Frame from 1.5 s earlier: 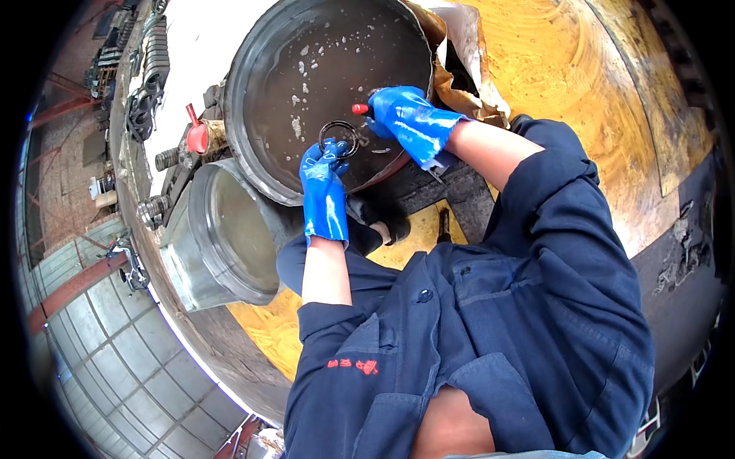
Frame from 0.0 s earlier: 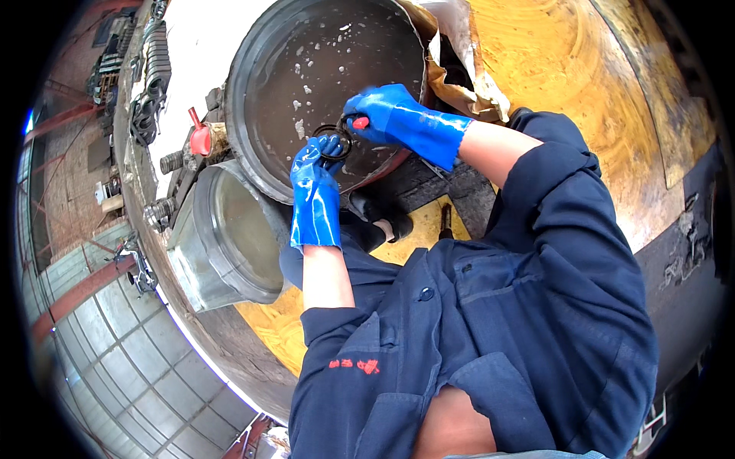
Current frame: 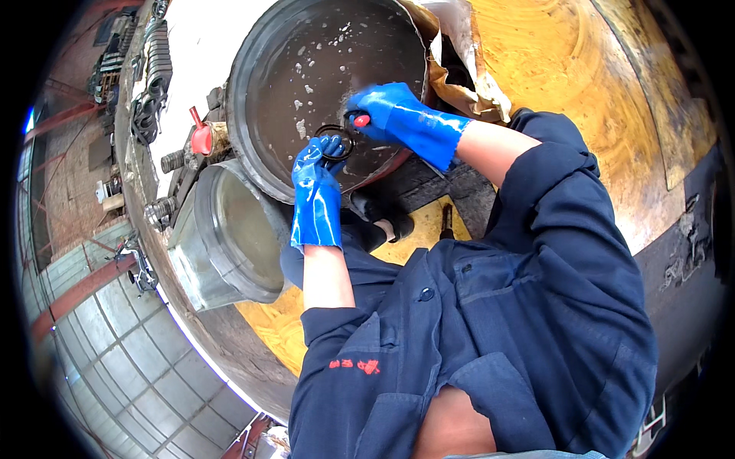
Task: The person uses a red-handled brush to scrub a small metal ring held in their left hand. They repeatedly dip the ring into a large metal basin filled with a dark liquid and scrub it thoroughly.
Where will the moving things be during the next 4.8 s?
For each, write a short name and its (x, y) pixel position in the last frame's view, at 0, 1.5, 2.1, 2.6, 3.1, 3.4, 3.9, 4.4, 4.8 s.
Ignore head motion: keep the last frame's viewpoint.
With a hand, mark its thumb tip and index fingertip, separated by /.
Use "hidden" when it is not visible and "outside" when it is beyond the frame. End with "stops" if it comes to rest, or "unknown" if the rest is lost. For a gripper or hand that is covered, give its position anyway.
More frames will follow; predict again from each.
red-tipped black brush: (361, 122) (344, 131) (361, 106) (369, 111) (370, 103) (347, 125) (354, 100) (368, 87) (382, 135)
small metal ring: (333, 142) (330, 128) (328, 127) (344, 128) (315, 137) (322, 131) (340, 134) (331, 129) (323, 87)
left hand: (313, 141)/(321, 137) (326, 130)/(326, 127) (313, 131)/(320, 126) (320, 121)/(342, 127) (306, 143)/(312, 136) (313, 139)/(320, 132) (337, 136)/(335, 128) (325, 139)/(316, 130) (321, 100)/(325, 86)
right hand: (361, 123)/(359, 117) (349, 132)/(356, 128) (353, 115)/(364, 113) (371, 121)/(365, 115) (363, 109)/(365, 106) (348, 127)/(343, 125) (346, 103)/(345, 104) (357, 86)/(365, 91) (392, 148)/(387, 139)

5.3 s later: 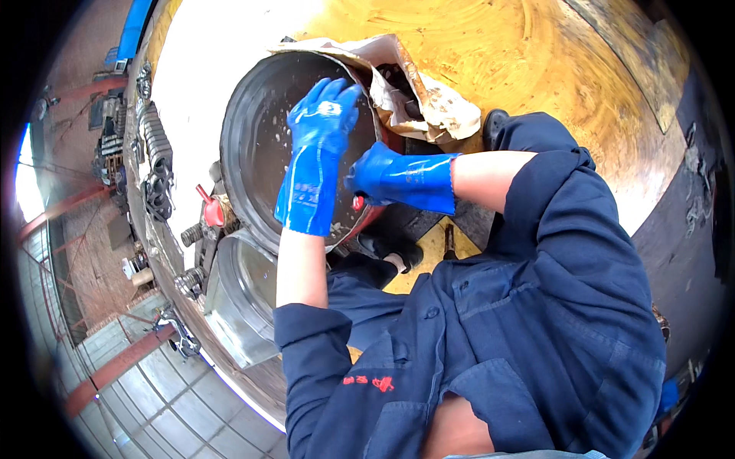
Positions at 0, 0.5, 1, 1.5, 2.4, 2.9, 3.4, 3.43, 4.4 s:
red-tipped black brush: (361, 190) (357, 161) (342, 145) (323, 177) (330, 160) (333, 158) (340, 174) (340, 177) (329, 159)
small metal ring: hidden hidden (334, 180) (326, 196) (317, 193) (294, 182) (327, 182) (329, 185) (309, 191)
left hand: (348, 109)/(352, 90) (367, 201)/(356, 180) (336, 188)/(337, 185) (328, 190)/(328, 183) (312, 196)/(315, 192) (294, 191)/(294, 185) (329, 192)/(320, 177) (331, 195)/(323, 181) (307, 194)/(306, 187)
right hand: (375, 194)/(364, 188) (352, 163)/(344, 156) (335, 149)/(336, 146) (322, 185)/(316, 179) (324, 168)/(327, 164) (319, 168)/(332, 165) (350, 179)/(347, 172) (353, 180)/(349, 174) (320, 162)/(330, 160)

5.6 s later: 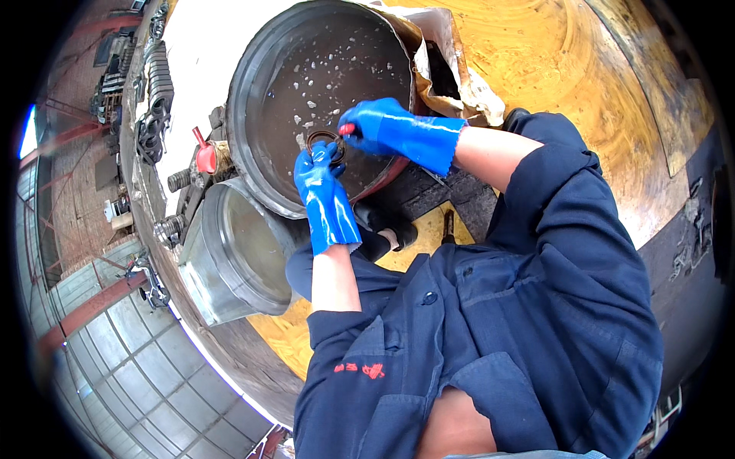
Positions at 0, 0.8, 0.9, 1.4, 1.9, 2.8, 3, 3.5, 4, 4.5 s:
red-tipped black brush: (347, 135) (361, 132) (360, 131) (342, 137) (339, 126) (357, 112) (361, 125) (342, 131) (375, 152) (380, 156)
small metal ring: (325, 148) (343, 141) (340, 138) (317, 144) (330, 151) (330, 129) (343, 138) (316, 138) (325, 76) hidden
left hand: (321, 144)/(324, 141) (326, 136)/(343, 138) (325, 140)/(337, 139) (311, 150)/(317, 144) (331, 149)/(334, 142) (325, 136)/(322, 128) (334, 139)/(325, 126) (315, 148)/(321, 149) (313, 93)/(311, 78) (408, 47)/(417, 35)
right hand: (350, 139)/(347, 132) (365, 143)/(362, 139) (361, 143)/(358, 138) (344, 140)/(333, 138) (336, 127)/(331, 126) (347, 124)/(356, 120) (357, 132)/(357, 124) (336, 134)/(336, 135) (380, 159)/(371, 152) (391, 158)/(382, 150)

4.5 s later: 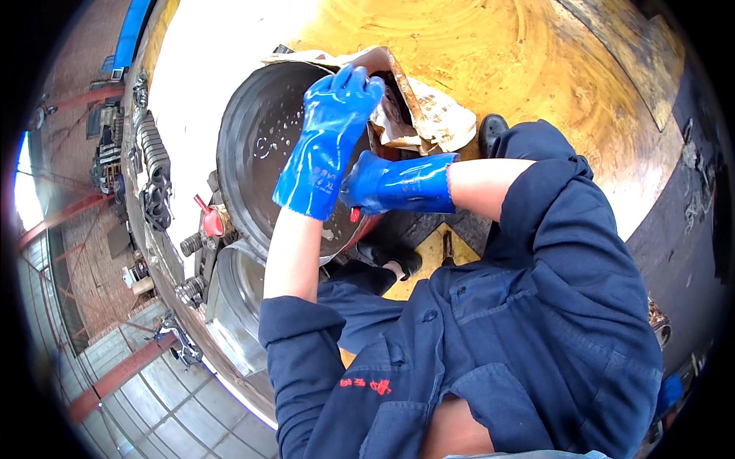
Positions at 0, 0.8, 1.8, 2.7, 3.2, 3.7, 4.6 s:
red-tipped black brush: (357, 202) (342, 163) (332, 150) (320, 172) (331, 168) (337, 187) (310, 195)
small metal ring: hidden hidden (323, 191) (318, 200) (292, 193) (324, 197) (313, 203)
left hand: (354, 94)/(359, 80) (366, 190)/(360, 176) (319, 198)/(322, 194) (311, 203)/(312, 199) (292, 204)/(288, 198) (324, 203)/(318, 190) (312, 204)/(312, 199)
right hand: (368, 202)/(359, 196) (334, 164)/(334, 160) (324, 156)/(327, 154) (317, 183)/(317, 177) (316, 179)/(330, 178) (344, 190)/(341, 184) (306, 194)/(298, 188)

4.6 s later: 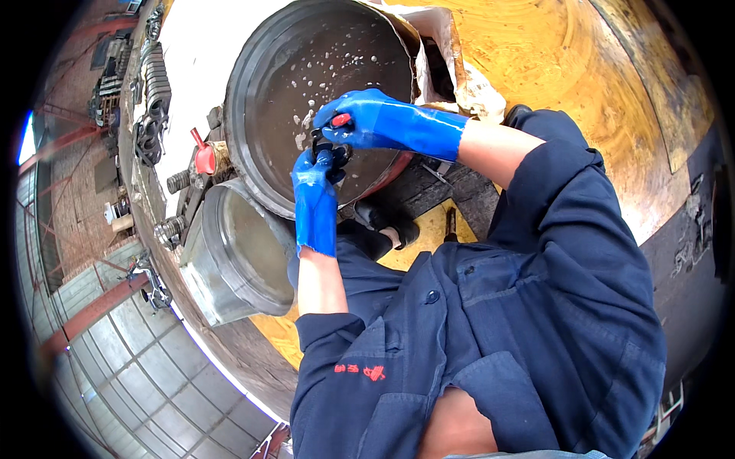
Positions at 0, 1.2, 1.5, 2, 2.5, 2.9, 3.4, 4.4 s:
red-tipped black brush: (335, 135) (340, 152) (350, 140) (352, 109) (347, 110) (358, 110) (360, 115) (366, 114)
small metal ring: (330, 147) (325, 147) (332, 150) (337, 140) (334, 138) (317, 132) (335, 122) (322, 142)
left hand: (328, 148)/(330, 144) (324, 143)/(331, 145) (328, 145)/(335, 146) (335, 136)/(339, 134) (328, 137)/(326, 133) (312, 132)/(312, 128) (308, 138)/(318, 133) (311, 149)/(316, 141)
right hand: (332, 132)/(323, 125) (349, 154)/(348, 145) (357, 139)/(351, 129) (345, 113)/(349, 111) (341, 114)/(348, 115) (345, 118)/(355, 125) (358, 125)/(358, 116) (361, 115)/(359, 110)

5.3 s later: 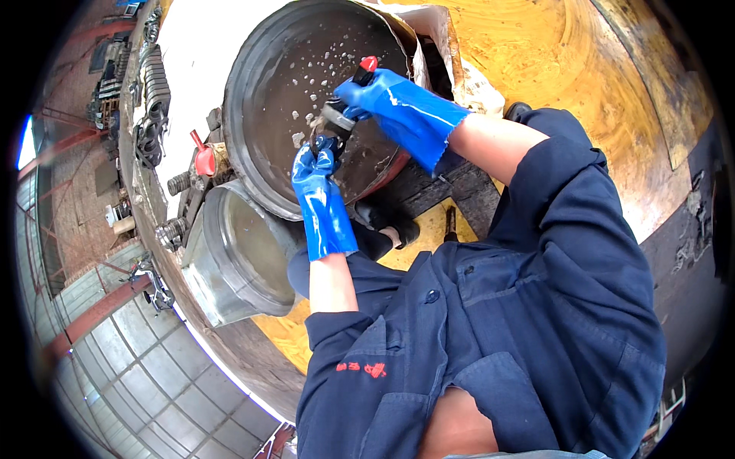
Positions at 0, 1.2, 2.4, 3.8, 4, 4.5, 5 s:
red-tipped black brush: (347, 100) (367, 137) (365, 117) (328, 149) (340, 127) (354, 121) (350, 114)
small metal ring: hidden hidden hidden (323, 167) (323, 156) (327, 146) (323, 135)
left hand: (327, 150)/(320, 138) (328, 84)/(323, 72) (373, 158)/(372, 152) (326, 160)/(329, 161) (318, 159)/(320, 161) (318, 149)/(322, 151) (317, 143)/(317, 141)
right hand: (339, 94)/(337, 97) (367, 139)/(367, 131) (361, 120)/(363, 112) (328, 154)/(321, 145) (334, 132)/(343, 129) (347, 129)/(351, 123) (340, 123)/(348, 122)

